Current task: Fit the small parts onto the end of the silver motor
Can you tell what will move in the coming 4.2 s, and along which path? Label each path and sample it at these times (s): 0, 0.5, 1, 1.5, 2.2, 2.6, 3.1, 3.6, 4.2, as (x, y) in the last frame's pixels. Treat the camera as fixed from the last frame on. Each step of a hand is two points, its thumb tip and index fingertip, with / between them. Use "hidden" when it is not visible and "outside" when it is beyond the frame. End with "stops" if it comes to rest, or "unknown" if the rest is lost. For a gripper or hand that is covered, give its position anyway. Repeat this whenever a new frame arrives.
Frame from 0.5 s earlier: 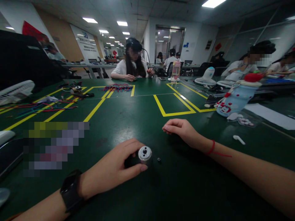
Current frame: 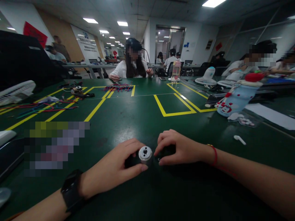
small dark metal ring: (159, 160) (159, 160) (159, 160) (159, 160) (141, 152) (150, 148) (158, 162) (143, 153) (143, 153)
right hand: (162, 166)/(157, 157) (140, 158)/(138, 154) (157, 135)/(153, 136) (171, 117)/(168, 123) (146, 156)/(138, 152) (152, 149)/(152, 148) (161, 165)/(158, 162) (169, 122)/(165, 124) (164, 160)/(161, 151)

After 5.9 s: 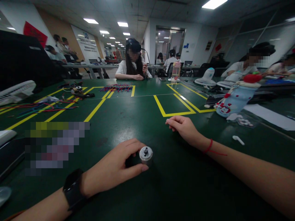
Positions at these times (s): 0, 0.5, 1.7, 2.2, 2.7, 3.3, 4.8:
small dark metal ring: (146, 152) (146, 152) (146, 152) (146, 152) (152, 145) (145, 153) (157, 158)
right hand: (167, 121)/(166, 124) (146, 153)/(144, 148) (166, 128)/(166, 130) (165, 163)/(160, 153) (155, 148)/(153, 144) (166, 120)/(166, 124) (160, 162)/(158, 159)

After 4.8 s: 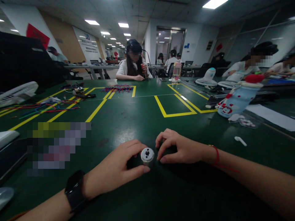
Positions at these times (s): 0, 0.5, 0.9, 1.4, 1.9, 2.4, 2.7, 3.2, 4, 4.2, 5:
small dark metal ring: (159, 161) (161, 163) (161, 163) (155, 157) (151, 155) (147, 154) (147, 154) (147, 154) (156, 164) (157, 166) (149, 167)
left hand: (149, 169)/(151, 158) (149, 171)/(149, 160) (149, 170)/(150, 159) (148, 170)/(150, 160) (148, 172)/(148, 161) (148, 170)/(149, 159) (148, 170)/(150, 160) (149, 170)/(150, 160) (147, 175)/(148, 154) (146, 175)/(148, 157) (134, 177)/(136, 165)
right hand: (162, 164)/(160, 161) (166, 129)/(165, 130) (166, 129)/(165, 129) (158, 161)/(154, 156) (146, 160)/(142, 156) (170, 117)/(167, 123) (168, 121)/(167, 126) (155, 143)/(153, 139) (159, 168)/(156, 164) (161, 169)/(157, 166) (149, 154)/(151, 153)

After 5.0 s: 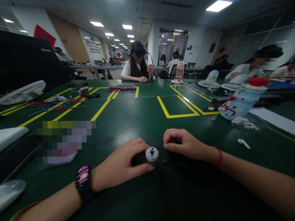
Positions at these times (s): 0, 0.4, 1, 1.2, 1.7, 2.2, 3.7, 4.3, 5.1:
small dark metal ring: (164, 161) (164, 161) (163, 146) (159, 149) stops
left hand: (152, 168)/(153, 158) (154, 167)/(154, 158) (158, 166)/(158, 158) (160, 166)/(160, 156) (161, 166)/(161, 156) (160, 165)/(158, 156) (165, 165)/(166, 156) (161, 166)/(160, 158) (161, 165)/(163, 157)
right hand: (164, 149)/(165, 148) (181, 114)/(179, 119) (165, 149)/(164, 145) (162, 154)/(160, 151) (177, 119)/(176, 124) (161, 154)/(158, 151) (183, 161)/(178, 152) (163, 153)/(160, 150) (177, 123)/(174, 129)

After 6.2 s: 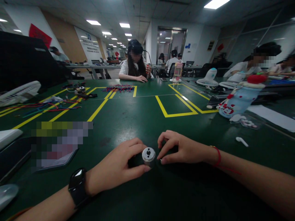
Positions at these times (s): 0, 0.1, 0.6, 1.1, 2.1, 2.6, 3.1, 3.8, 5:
small dark metal ring: (159, 161) (160, 162) (161, 163) (161, 163) (161, 163) (161, 163) (152, 151) (165, 164) (168, 166)
left hand: (148, 168)/(151, 159) (148, 168)/(151, 159) (146, 170)/(147, 161) (145, 172)/(144, 162) (150, 169)/(149, 158) (152, 172)/(152, 153) (153, 167)/(153, 160) (148, 174)/(142, 161) (157, 168)/(159, 155)
right hand: (164, 166)/(160, 161) (164, 167)/(159, 163) (165, 136)/(161, 136) (165, 168)/(159, 159) (175, 117)/(174, 121) (170, 128)/(169, 130) (156, 157)/(152, 150) (169, 169)/(164, 164) (173, 169)/(165, 153)

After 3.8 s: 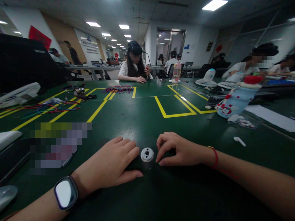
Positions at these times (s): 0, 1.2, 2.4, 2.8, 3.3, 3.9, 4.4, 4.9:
small dark metal ring: (158, 163) (160, 164) (149, 149) (149, 153) (147, 151) (158, 160) stops
left hand: (141, 172)/(137, 160) (149, 167)/(152, 154) (150, 165)/(151, 153) (149, 168)/(149, 151) (147, 165)/(150, 155) (148, 166)/(151, 156) (145, 166)/(148, 155) (144, 167)/(145, 159)
right hand: (161, 168)/(157, 163) (164, 167)/(158, 152) (153, 151)/(150, 145) (161, 132)/(160, 134) (149, 158)/(146, 149) (163, 164)/(159, 161) (159, 152)/(153, 147) (171, 117)/(168, 120)

